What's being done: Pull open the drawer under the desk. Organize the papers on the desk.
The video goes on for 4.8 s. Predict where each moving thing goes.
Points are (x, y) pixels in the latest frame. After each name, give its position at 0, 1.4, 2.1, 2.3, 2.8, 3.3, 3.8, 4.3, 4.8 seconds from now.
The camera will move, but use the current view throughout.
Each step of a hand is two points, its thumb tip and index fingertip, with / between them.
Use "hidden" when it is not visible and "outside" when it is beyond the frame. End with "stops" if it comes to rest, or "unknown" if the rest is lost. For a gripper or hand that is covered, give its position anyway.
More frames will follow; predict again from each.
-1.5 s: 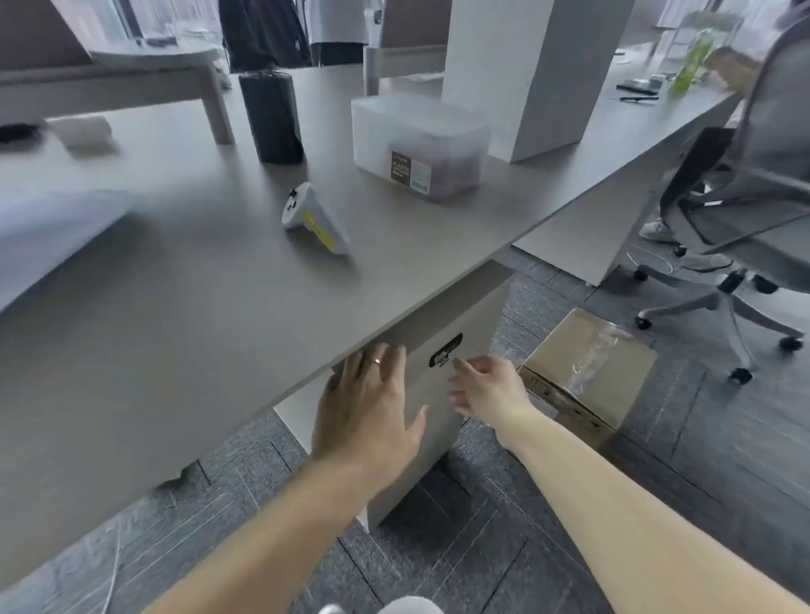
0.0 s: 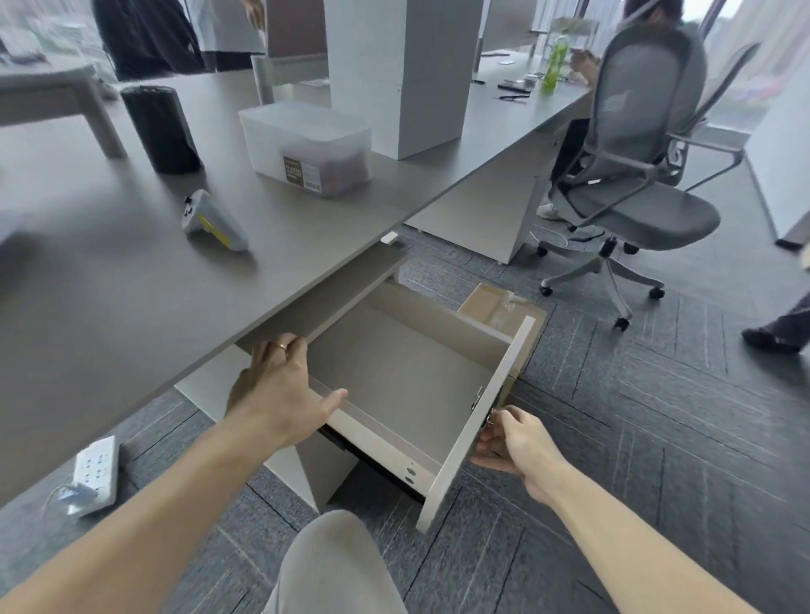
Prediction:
stack of white papers: (8, 228) outside outside outside outside outside outside outside outside
left hand: (347, 384)/(304, 336) outside outside outside outside outside outside outside unknown
right hand: (498, 415)/(486, 425) outside outside outside outside outside outside outside outside

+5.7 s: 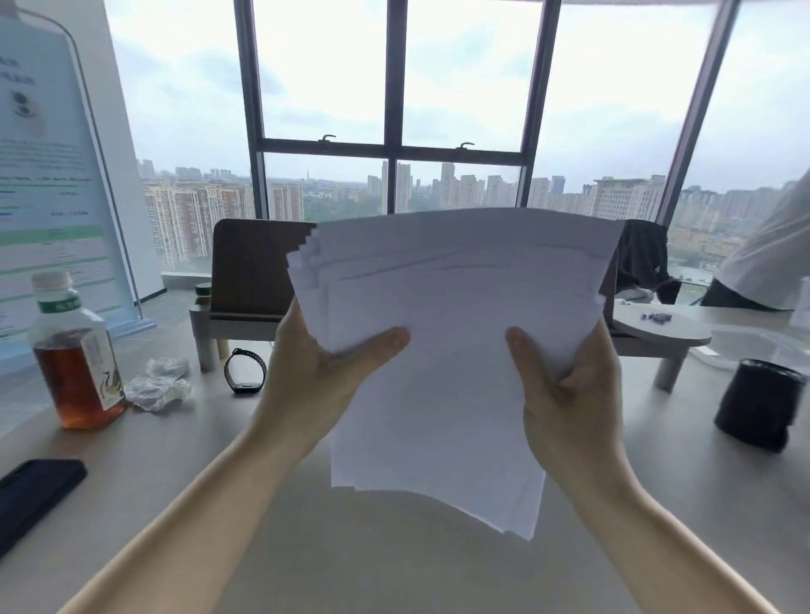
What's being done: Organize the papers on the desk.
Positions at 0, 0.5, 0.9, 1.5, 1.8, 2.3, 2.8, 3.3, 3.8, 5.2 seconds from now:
stack of white papers: (449, 361) (453, 418) (454, 418) (454, 414) (449, 391) (451, 410) (455, 417) (459, 422) (462, 427) (450, 416)
left hand: (396, 343)/(377, 296) (395, 404)/(385, 367) (422, 305)/(374, 208) (385, 370)/(359, 330) (376, 397)/(377, 370) (393, 378)/(385, 342) (385, 402)/(387, 374) (417, 340)/(416, 259) (477, 351)/(496, 260) (371, 402)/(384, 378)
right hand: (519, 335)/(538, 303) (502, 408)/(514, 379) (511, 423)/(513, 393) (516, 416)/(513, 382) (512, 386)/(530, 365) (508, 375)/(523, 349) (508, 402)/(515, 370) (515, 404)/(516, 370) (522, 402)/(507, 381) (520, 405)/(518, 392)

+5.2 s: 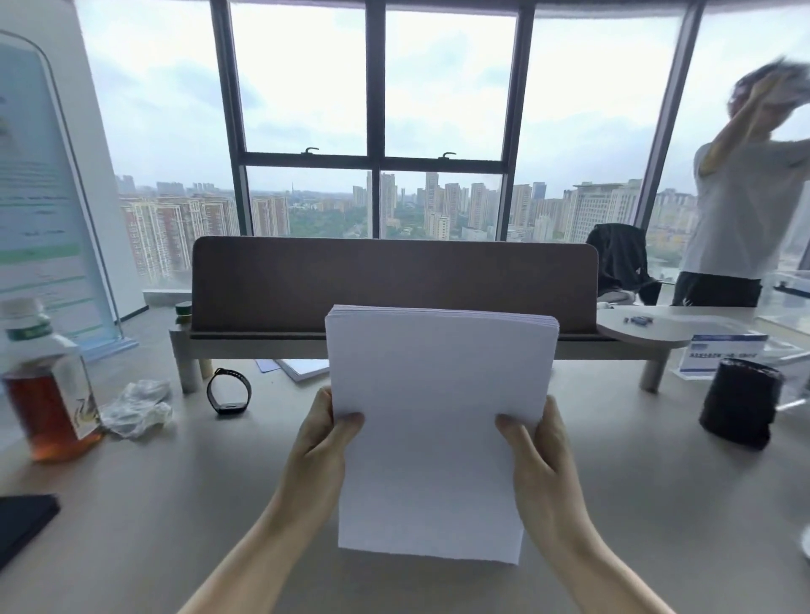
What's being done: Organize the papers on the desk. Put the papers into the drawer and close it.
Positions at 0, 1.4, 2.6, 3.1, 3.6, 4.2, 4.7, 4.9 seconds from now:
stack of white papers: (437, 433) (432, 447) outside hidden hidden outside outside outside
left hand: (356, 422)/(369, 396) (324, 417)/(325, 402) (684, 456)/(693, 418) outside outside outside outside outside
right hand: (507, 419)/(504, 406) (541, 432)/(538, 399) outside unknown

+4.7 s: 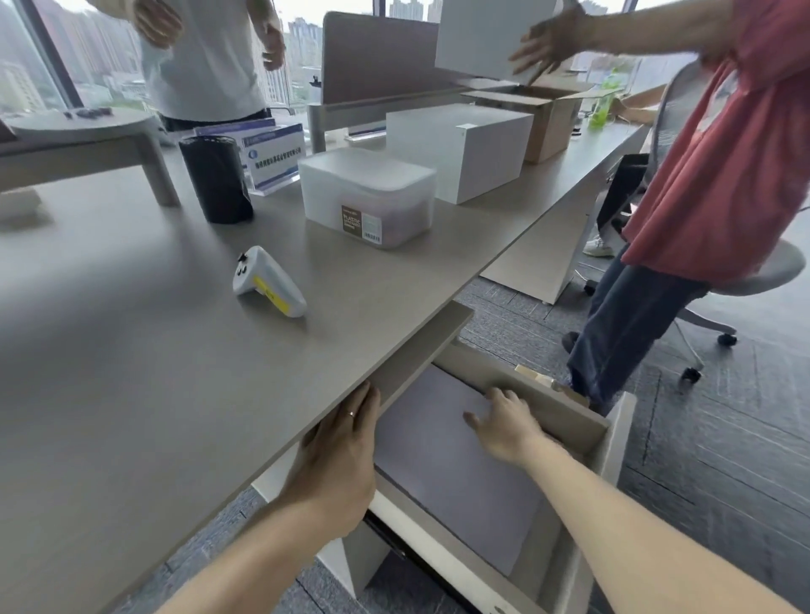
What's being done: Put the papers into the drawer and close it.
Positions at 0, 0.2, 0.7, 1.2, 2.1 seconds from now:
beige cabinet drawer: (494, 487) (494, 487) (494, 487) (487, 476) (422, 381)
left hand: (359, 436)/(368, 371) (358, 485)/(366, 414) (367, 452)/(373, 388) (385, 446)/(373, 389) (392, 442)/(378, 387)
right hand: (465, 414)/(489, 402) (457, 413)/(481, 401) (437, 411)/(462, 395) (584, 476)/(586, 478) (428, 408)/(402, 391)

